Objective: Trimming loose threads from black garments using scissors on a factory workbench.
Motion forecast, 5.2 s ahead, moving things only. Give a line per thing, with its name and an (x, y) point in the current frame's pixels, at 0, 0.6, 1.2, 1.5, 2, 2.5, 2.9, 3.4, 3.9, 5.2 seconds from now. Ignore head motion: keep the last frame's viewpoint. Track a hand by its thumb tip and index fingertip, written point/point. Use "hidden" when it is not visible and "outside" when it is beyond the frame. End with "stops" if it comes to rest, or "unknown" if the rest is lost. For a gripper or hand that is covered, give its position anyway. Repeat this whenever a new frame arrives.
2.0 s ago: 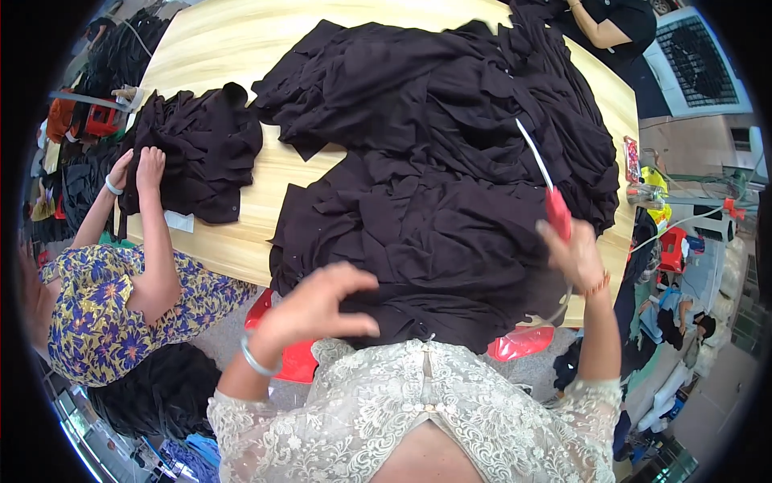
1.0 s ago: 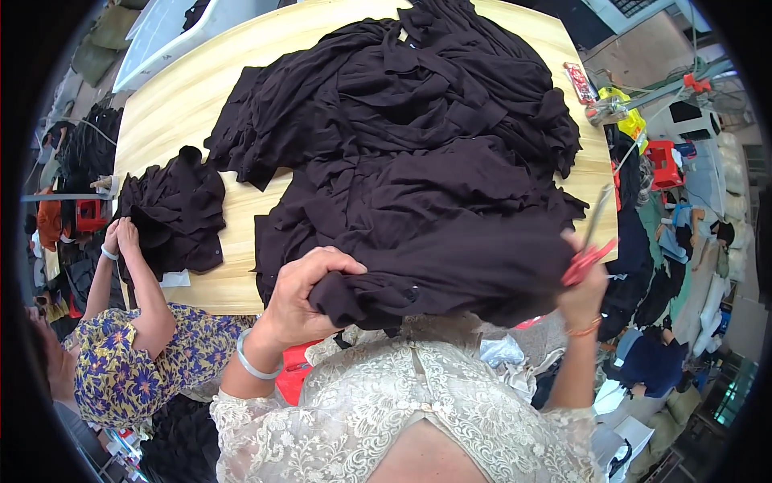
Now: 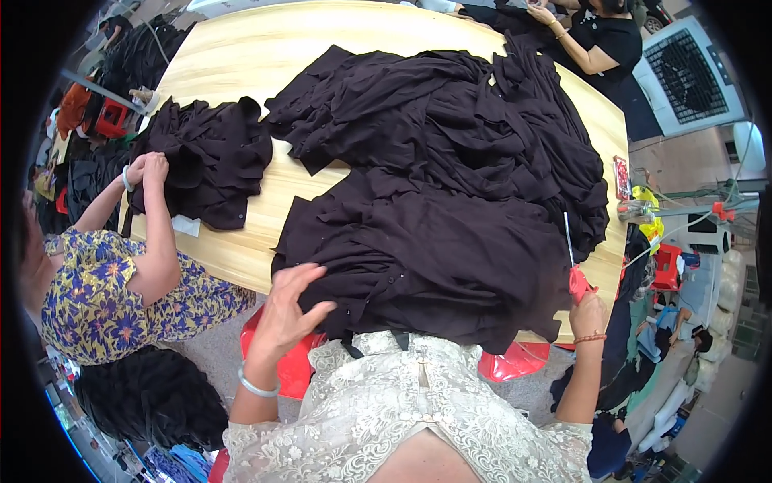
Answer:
red-handled thread trimmer: (577, 280) (494, 302) (474, 301) (473, 297) (446, 292) (478, 304) (478, 312) (474, 321) (467, 329) (446, 340)
left hand: (324, 306)/(321, 268) (386, 243)/(386, 251) (389, 253)/(397, 258) (346, 232)/(370, 239) (368, 245)/(376, 239) (396, 292)/(388, 280) (392, 299)/(385, 294) (387, 296)/(386, 293) (378, 296)/(375, 289) (356, 320)/(345, 313)
right hand: (573, 301)/(582, 304) (508, 314)/(507, 300) (482, 321)/(487, 303) (477, 314)/(480, 295) (460, 310)/(464, 291) (488, 319)/(487, 299) (486, 326)/(484, 308) (484, 334)/(482, 316) (481, 345)/(481, 328) (467, 353)/(459, 336)

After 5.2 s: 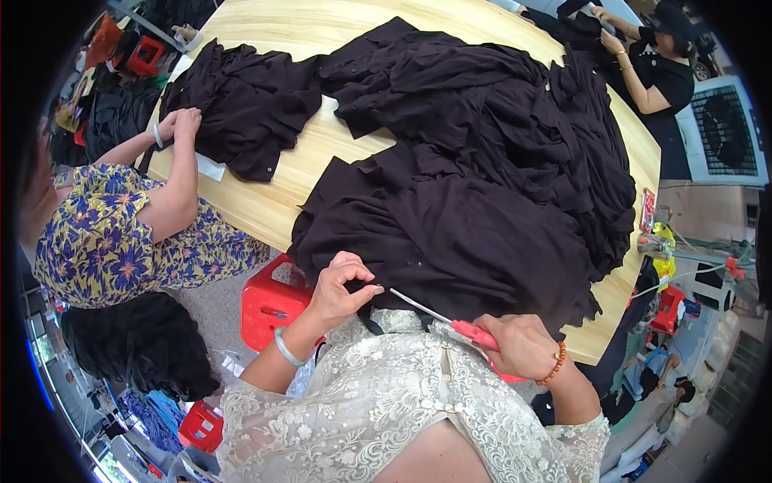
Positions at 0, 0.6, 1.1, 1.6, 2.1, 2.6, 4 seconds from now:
red-handled thread trimmer: (467, 330) (478, 325) (462, 336) (464, 322) (593, 210) (574, 217) (623, 289)
black garment: (458, 260) (462, 261) (462, 261) (464, 251) (443, 155) (461, 90) (461, 90)
black garment: hidden hidden hidden hidden hidden (454, 257) (498, 279)
left hand: (379, 292)/(369, 283) (377, 295)/(374, 282) (383, 300)/(381, 291) (369, 277)/(372, 271) (238, 39)/(244, 15) (366, 177)/(365, 161) (254, 374)/(246, 366)
right hand: (485, 347)/(480, 328) (494, 340)/(489, 320) (480, 354)/(480, 338) (475, 337)/(470, 321) (589, 217)/(598, 202) (558, 234)/(567, 244) (599, 294)/(595, 290)

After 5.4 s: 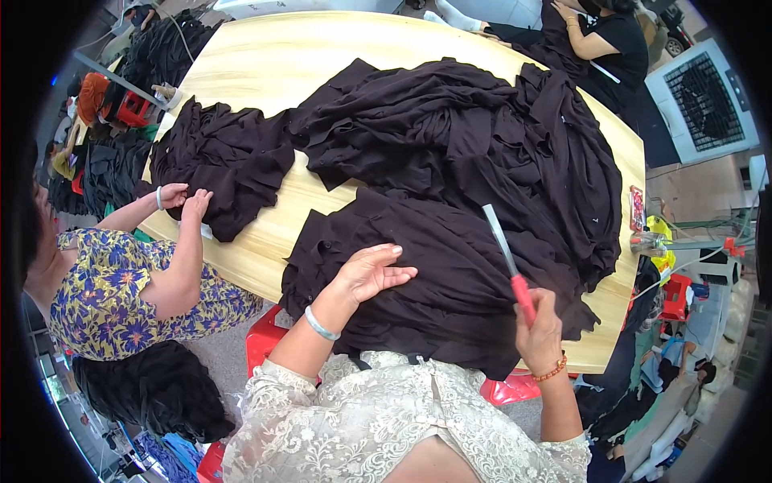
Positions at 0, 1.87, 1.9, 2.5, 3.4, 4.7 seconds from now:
red-handled thread trimmer: (520, 287) (439, 264) (437, 264) (458, 274) (456, 298) (435, 314)
black garment: (434, 284) (445, 277) (444, 277) (443, 278) (438, 276) (418, 272)
left hand: (395, 248)/(397, 250) (384, 228)/(385, 233) (383, 227)/(385, 233) (379, 264)/(376, 246) (370, 276)/(365, 272) (339, 293)/(340, 289)
right hand: (521, 309)/(532, 292) (452, 283)/(465, 276) (450, 283)/(463, 276) (466, 292)/(473, 279) (468, 311)/(467, 294) (448, 328)/(447, 311)

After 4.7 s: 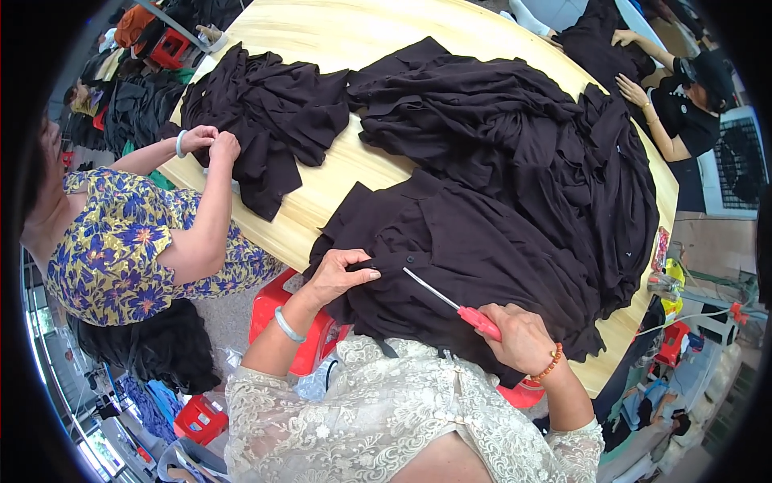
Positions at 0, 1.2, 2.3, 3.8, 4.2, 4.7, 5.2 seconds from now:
red-handled thread trimmer: (472, 316) (464, 326) (568, 274) (591, 330) (565, 338) (509, 377) (510, 362)
black garment: (464, 272) (481, 274) (495, 149) stops
black garment: hidden hidden (471, 284) (496, 290) (500, 296) stops
left hand: (376, 277)/(376, 272) (380, 252)/(375, 251) (415, 304)/(405, 291) (450, 302)/(461, 306) (469, 298)/(469, 296) (469, 284)/(456, 291) (465, 245)/(471, 259)
right hand: (482, 332)/(484, 316) (476, 344)/(479, 324) (557, 284)/(562, 298) (581, 349)/(588, 349) (556, 348)/(569, 344) (511, 393)/(519, 387) (508, 377)/(517, 369)

